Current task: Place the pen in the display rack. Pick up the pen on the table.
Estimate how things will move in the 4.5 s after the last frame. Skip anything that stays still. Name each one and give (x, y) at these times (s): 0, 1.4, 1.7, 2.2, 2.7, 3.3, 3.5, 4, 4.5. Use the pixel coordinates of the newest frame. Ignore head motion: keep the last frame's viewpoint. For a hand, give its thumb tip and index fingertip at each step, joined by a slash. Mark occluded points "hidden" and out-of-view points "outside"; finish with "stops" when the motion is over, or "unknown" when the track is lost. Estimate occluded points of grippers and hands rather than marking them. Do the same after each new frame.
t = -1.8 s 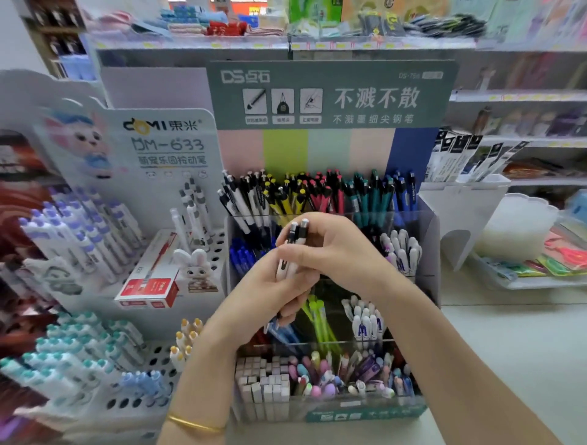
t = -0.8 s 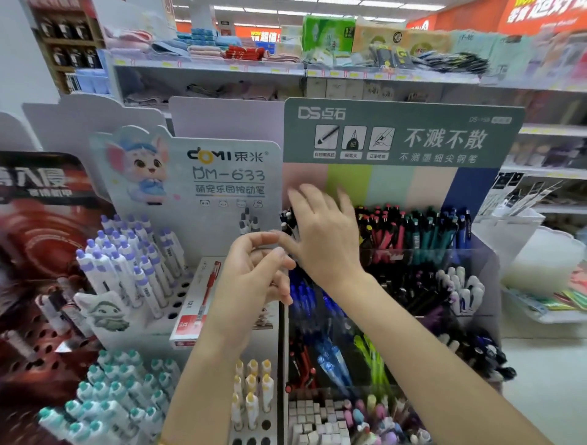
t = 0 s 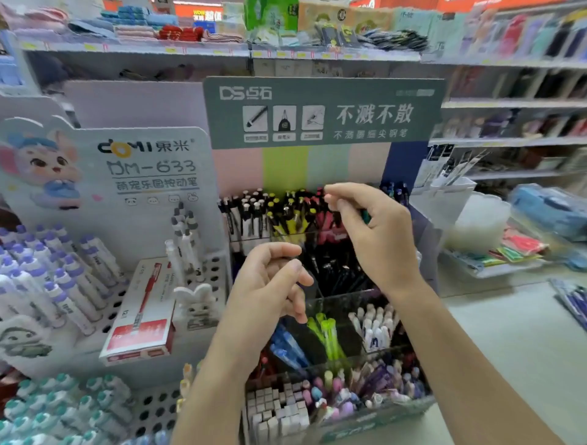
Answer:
bunch of mostly blue pens: (569, 303) (569, 303) (569, 303) (569, 303) (582, 312) (574, 308) (569, 305) (551, 303) (551, 303)
left hand: (295, 259)/(301, 248) outside/(572, 305) (586, 322)/(561, 305) outside/(561, 290) outside/(567, 290) outside/(558, 284) outside/(555, 283) (570, 309)/(547, 289) (566, 306)/(546, 291)
right hand: (341, 197)/(328, 184) outside outside outside outside stops

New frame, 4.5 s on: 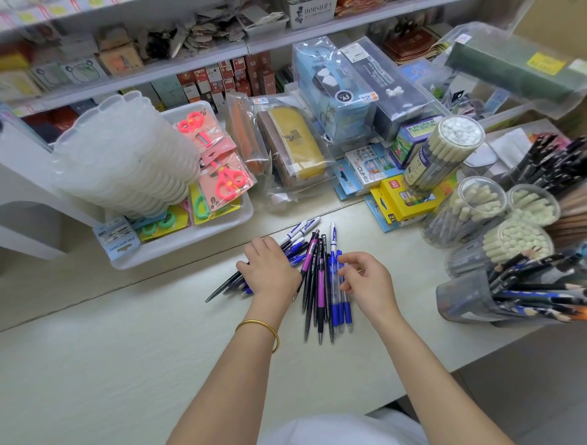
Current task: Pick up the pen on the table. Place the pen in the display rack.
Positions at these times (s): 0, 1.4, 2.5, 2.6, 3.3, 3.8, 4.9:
bunch of mostly blue pens: (273, 261) (281, 274) (210, 266) (201, 274) outside outside hidden
white pens with blue clips: (295, 235) (285, 237) (197, 264) (186, 273) outside outside hidden
bunch of black pens: hidden hidden (189, 256) (180, 265) (56, 436) outside hidden
left hand: (282, 267)/(267, 246) (293, 269)/(291, 255) (256, 263)/(226, 236) (249, 269)/(219, 247) (106, 417)/(102, 429) outside unknown
right hand: (349, 269)/(340, 259) (348, 267)/(336, 257) (203, 260)/(191, 244) (201, 259)/(182, 255) (13, 430)/outside outside unknown

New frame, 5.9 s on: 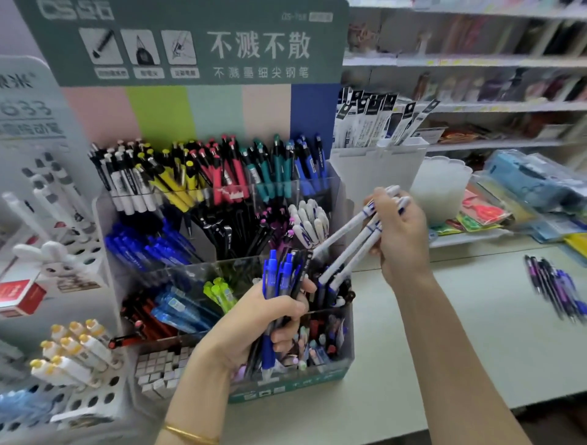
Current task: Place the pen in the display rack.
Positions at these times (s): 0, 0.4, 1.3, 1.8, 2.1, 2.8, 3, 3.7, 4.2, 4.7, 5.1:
bunch of mostly blue pens: (273, 307) (281, 283) (259, 291) (263, 303) (253, 304) (219, 314) (214, 319) (208, 323) (186, 307) (177, 303) (166, 303)
white pens with blue clips: (360, 239) (349, 199) (314, 219) stops
bunch of black pens: (293, 284) (295, 266) (274, 267) (286, 269) (278, 272) (248, 285) (245, 285) (248, 259) (260, 221) (225, 239) (225, 239)
left hand: (309, 313)/(315, 293) (314, 275)/(313, 265) (293, 273)/(296, 262) (297, 290)/(308, 263) (287, 302)/(297, 300) (258, 309)/(276, 287) (253, 317)/(270, 301) (248, 326)/(262, 305) (218, 290)/(229, 271) (207, 285)/(218, 264) (197, 286)/(210, 267)
right hand: (377, 188)/(372, 207) (348, 172)/(352, 182) (301, 226)/(319, 185) (318, 217)/(319, 189) (270, 237)/(266, 229) (234, 242)/(240, 264) (227, 251)/(222, 271) (241, 207)/(234, 225) (255, 181)/(260, 187) (245, 242)/(272, 206) (219, 248)/(265, 198)

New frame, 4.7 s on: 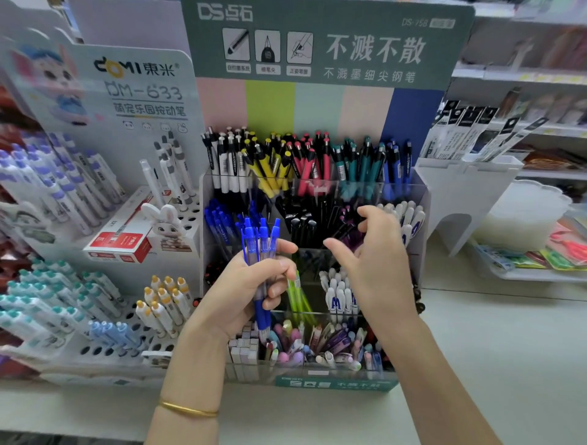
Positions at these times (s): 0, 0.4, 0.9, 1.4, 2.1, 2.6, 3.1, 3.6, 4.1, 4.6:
bunch of mostly blue pens: (261, 277) (253, 275) (248, 273) (259, 273) (266, 255) (274, 208) (244, 224) (244, 224) (244, 224) hidden
left hand: (289, 266)/(298, 250) (280, 266)/(290, 251) (278, 266)/(292, 249) (287, 269)/(284, 265) (290, 283)/(292, 267) (248, 258)/(242, 237) (237, 258)/(236, 232) (234, 260)/(237, 235) (246, 266)/(253, 247) (505, 368)/(513, 352)
right hand: (327, 234)/(356, 204) (298, 236)/(348, 196) (282, 210)/(320, 190) (314, 218)/(328, 193) (259, 240)/(262, 246) (269, 198)/(277, 201) (241, 232)/(260, 189) (249, 212)/(265, 195) (277, 224)/(265, 213) (542, 350)/(526, 338)

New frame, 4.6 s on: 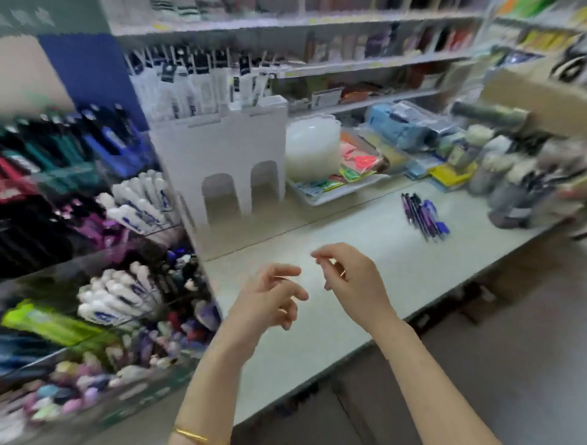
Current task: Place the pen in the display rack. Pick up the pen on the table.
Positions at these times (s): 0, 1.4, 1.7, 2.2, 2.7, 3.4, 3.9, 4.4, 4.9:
bunch of blue, black and purple pens: (424, 217) (446, 195) (449, 199) (449, 199) (457, 184) (469, 151) (481, 146) (468, 180) (428, 291)
white pen with blue clip: hidden (428, 197) (428, 194) (427, 188) (427, 181) (447, 149) (456, 156) (422, 192) (363, 275)
left hand: (297, 290)/(301, 272) (433, 219)/(416, 207) (427, 214)/(420, 208) (426, 216)/(421, 209) (439, 192)/(429, 190) (465, 160)/(460, 143) (475, 161)/(453, 151) (450, 186)/(434, 185) (375, 278)/(357, 268)
right hand: (323, 260)/(311, 256) (468, 216)/(462, 214) (465, 215)/(458, 213) (456, 213)/(451, 212) (448, 204)/(443, 207) (447, 174)/(433, 173) (450, 167)/(451, 155) (430, 204)/(420, 208) (360, 277)/(348, 248)

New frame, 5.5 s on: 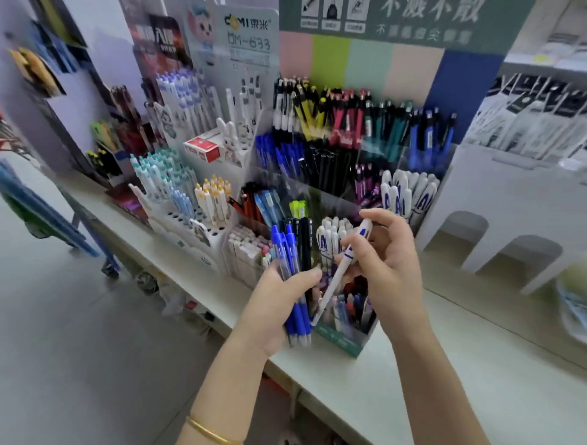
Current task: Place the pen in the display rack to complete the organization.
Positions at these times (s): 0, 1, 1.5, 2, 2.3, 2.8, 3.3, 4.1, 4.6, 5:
bunch of blue, black and purple pens: (293, 280) (263, 213) (273, 217) (274, 198) (271, 204) (270, 205) (263, 197) (248, 192) (251, 198) (250, 203)
white pen with blue clip: (342, 271) (319, 218) hidden hidden hidden hidden hidden hidden hidden hidden
bunch of black pens: (305, 252) (280, 211) (285, 210) (295, 189) (299, 196) (295, 201) (324, 150) (302, 137) stops
left hand: (322, 271)/(318, 266) (263, 238)/(274, 230) (278, 235)/(281, 225) (284, 220)/(285, 212) (283, 220)/(292, 217) (282, 211)/(293, 207) (275, 205)/(278, 204) (256, 210)/(276, 197) (259, 217)/(268, 213) (259, 223)/(269, 217)
right hand: (353, 234)/(362, 212) (335, 218)/(331, 202) (278, 197)/(278, 173) (290, 190)/(300, 175) (300, 188)/(302, 166) (310, 171)/(304, 174) (335, 133)/(336, 123) (295, 145)/(291, 142) (295, 164)/(287, 168) (298, 159)/(290, 166)

